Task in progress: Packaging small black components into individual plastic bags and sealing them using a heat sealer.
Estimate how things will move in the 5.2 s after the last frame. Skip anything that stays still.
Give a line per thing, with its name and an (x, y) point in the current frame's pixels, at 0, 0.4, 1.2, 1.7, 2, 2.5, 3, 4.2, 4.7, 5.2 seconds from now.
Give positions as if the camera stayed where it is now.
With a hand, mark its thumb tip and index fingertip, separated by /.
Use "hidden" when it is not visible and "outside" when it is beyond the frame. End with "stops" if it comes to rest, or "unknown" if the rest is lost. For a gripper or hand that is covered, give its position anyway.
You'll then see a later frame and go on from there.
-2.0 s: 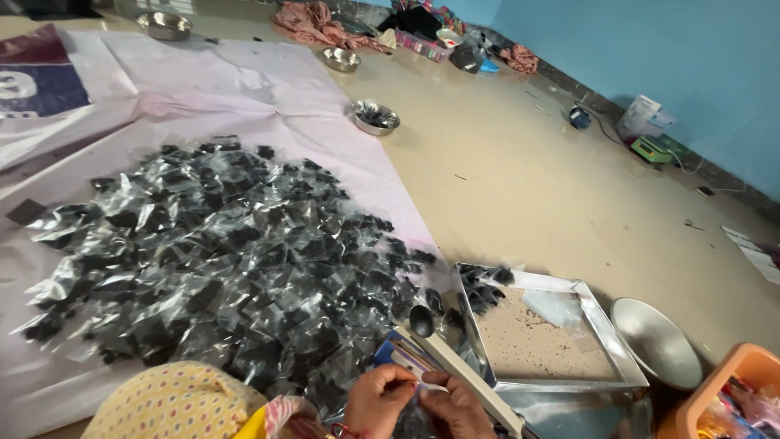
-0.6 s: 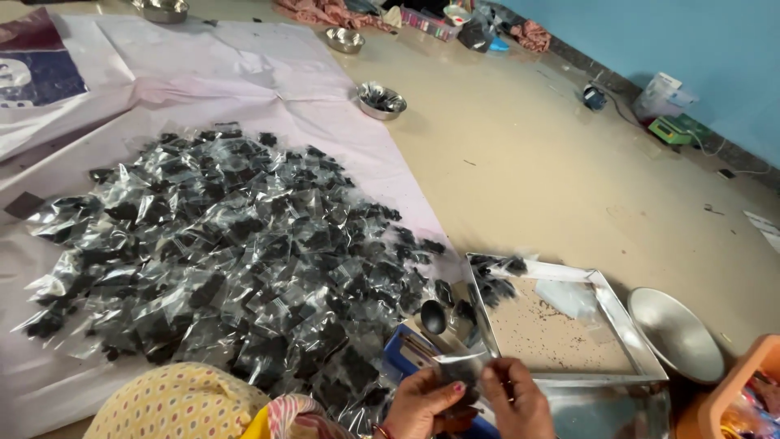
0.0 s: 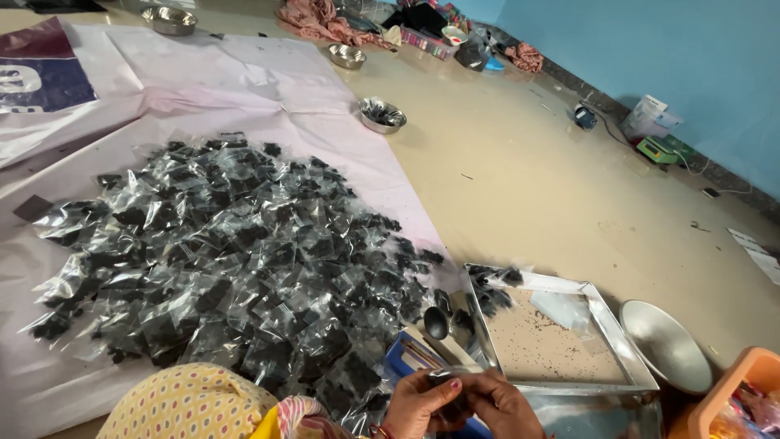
blue heat sealer with black-knobbed lever: (461, 360) (461, 360) (461, 360) (449, 355) (440, 357) (439, 359) (467, 364) (467, 364) (449, 362) (445, 361)
small clear bag of black components: (453, 398) (446, 403) (434, 399) (439, 393) (441, 388) (438, 388) (433, 396) (432, 401) (437, 388) (435, 387)
left hand: (452, 379)/(456, 379) (442, 375)/(444, 378) (431, 380)/(427, 387) (436, 371)/(424, 380) (439, 366)/(432, 376) (435, 365)/(431, 376) (434, 377)/(433, 382) (429, 385)/(425, 388) (439, 372)/(431, 383) (435, 370)/(433, 375)
right hand: (470, 400)/(456, 385) (464, 408)/(453, 395) (484, 345)/(485, 335) (422, 296)/(423, 307) (411, 300)/(419, 313) (407, 301)/(413, 312) (518, 345)/(501, 348) (478, 333)/(479, 327) (441, 310)/(436, 308) (432, 307)/(438, 305)

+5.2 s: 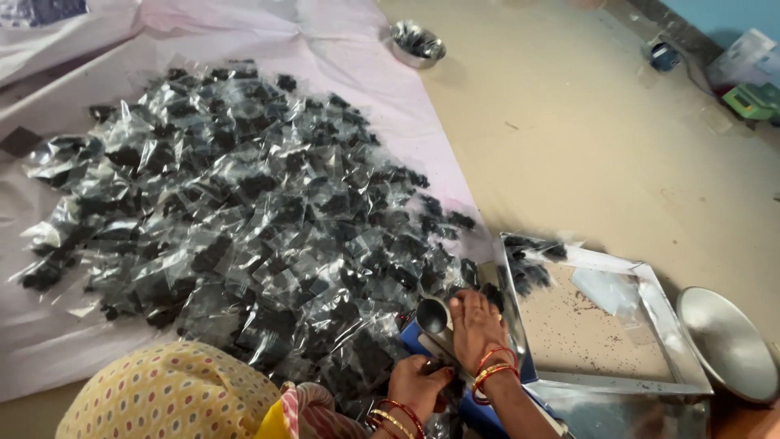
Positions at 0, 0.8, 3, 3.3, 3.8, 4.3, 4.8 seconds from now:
blue heat sealer with black-knobbed lever: (463, 363) (506, 370) stops
small clear bag of black components: (448, 388) (457, 424) hidden hidden hidden hidden hidden
small clear bag of black components: hidden hidden (498, 384) (493, 394) (483, 389) (476, 403) (469, 381)
left hand: (451, 369)/(447, 373) (452, 411)/(452, 402) unknown
right hand: (453, 302)/(459, 298) (465, 404)/(463, 402) (535, 376)/(536, 365) (531, 397)/(528, 384) (507, 396)/(511, 380) (493, 406)/(483, 377) (502, 385)/(514, 366)

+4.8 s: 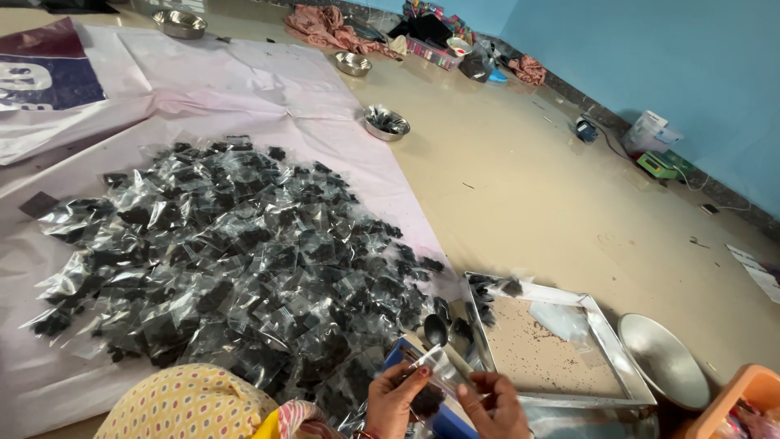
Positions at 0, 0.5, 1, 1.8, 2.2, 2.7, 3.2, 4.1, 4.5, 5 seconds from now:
blue heat sealer with black-knobbed lever: (467, 372) (467, 372) (444, 368) (421, 367) (424, 372) (459, 370) stops
small clear bag of black components: (431, 390) (418, 407) (422, 397) (419, 391) (419, 394) (434, 416) (399, 406) hidden hidden hidden
small clear bag of black components: hidden hidden hidden hidden hidden hidden hidden (504, 289) (474, 360) (429, 409)
left hand: (423, 372)/(427, 370) (408, 388)/(407, 393) (413, 374)/(409, 383) (413, 369)/(407, 381) (410, 372)/(408, 382) (428, 397)/(427, 398) (395, 381)/(392, 376) (348, 354)/(346, 344) (406, 379)/(404, 344) (421, 394)/(423, 400)
right hand: (460, 391)/(471, 375) (447, 403)/(447, 401) (419, 295)/(415, 311) (387, 305)/(391, 315) (388, 307)/(392, 318) (491, 398)/(485, 395) (418, 408)/(420, 408) (503, 297)/(506, 291) (508, 348)/(499, 344) (444, 418)/(452, 397)

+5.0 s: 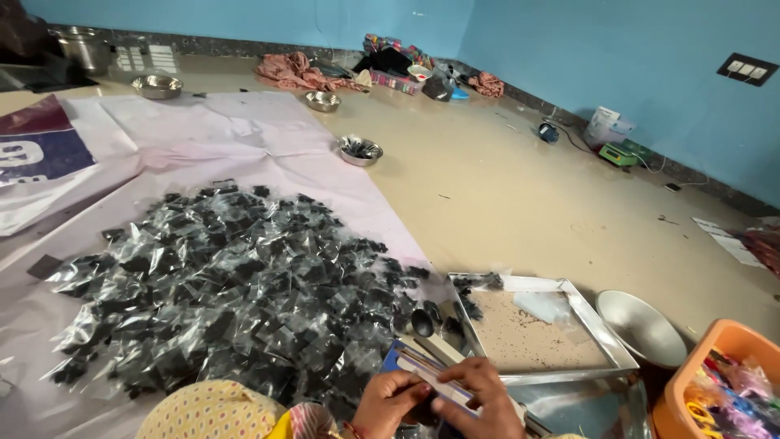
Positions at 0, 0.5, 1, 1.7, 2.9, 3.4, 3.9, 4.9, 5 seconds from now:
blue heat sealer with black-knobbed lever: (456, 363) (456, 363) (456, 363) (433, 373) (429, 379) (456, 364) stops
small clear bag of black components: (429, 398) (426, 408) (424, 403) (427, 401) (418, 402) (428, 400) (405, 411) hidden hidden
small clear bag of black components: hidden hidden hidden hidden hidden hidden hidden (481, 321) (458, 349)
left hand: (421, 386)/(424, 392) (425, 403)/(425, 398) (425, 410)/(426, 406) (430, 384)/(433, 384) (423, 378)/(425, 381) (420, 393)/(421, 392) (404, 380)/(405, 383) unknown
right hand: (442, 402)/(447, 381) (436, 420)/(437, 412) (452, 376)/(454, 367) (396, 313)/(404, 328) (389, 326)/(389, 325) (477, 386)/(475, 394) (421, 405)/(424, 407) (498, 317)/(501, 300) (480, 344)/(479, 322)

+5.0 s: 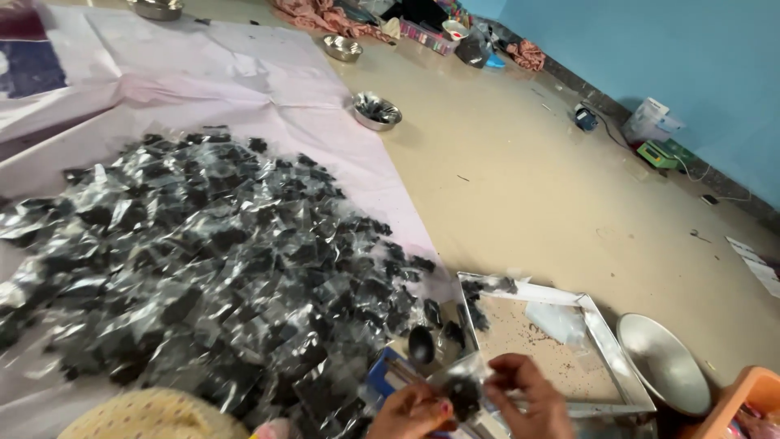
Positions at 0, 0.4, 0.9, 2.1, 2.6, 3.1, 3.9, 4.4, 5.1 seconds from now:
blue heat sealer with black-knobbed lever: (448, 385) (448, 385) (448, 385) (427, 403) (424, 405) (458, 400) stops
small clear bag of black components: (464, 390) outside outside (413, 419) (412, 415) (411, 424) (394, 421) hidden hidden
small clear bag of black components: (506, 284) (506, 284) (506, 284) (506, 284) (506, 284) (506, 284) (506, 284) (512, 289) (435, 422)
right hand: (492, 390)/(495, 363) (460, 434)/(459, 386) (456, 433)/(467, 382) (384, 323)/(392, 336) (382, 323)/(391, 336) (491, 353)/(486, 344) (460, 417)/(460, 414) (519, 294)/(515, 282) (458, 431)/(452, 403)

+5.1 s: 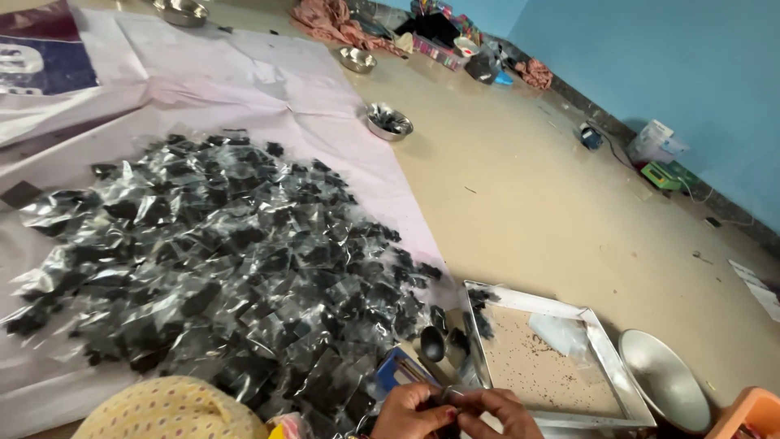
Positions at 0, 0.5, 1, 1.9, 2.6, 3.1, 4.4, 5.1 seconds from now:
blue heat sealer with black-knobbed lever: (456, 383) (456, 383) (461, 383) (437, 384) (450, 387) (463, 379) stops
small clear bag of black components: (444, 412) (428, 417) (414, 409) (418, 399) (413, 406) (424, 424) hidden hidden
small clear bag of black components: hidden hidden hidden hidden hidden hidden (486, 350) (451, 400)
left hand: (451, 411)/(454, 406) (428, 396)/(430, 394) (411, 389)/(402, 393) (419, 377)/(400, 382) (413, 385)/(403, 391) (422, 409)/(416, 408) (444, 377)/(445, 376) (450, 383)/(454, 380)
right hand: (466, 420)/(460, 393) (459, 411)/(464, 403) (431, 310)/(425, 316) (397, 311)/(407, 329) (427, 313)/(423, 321) (444, 415)/(440, 408) (511, 345)/(508, 345) (472, 392)/(463, 385)

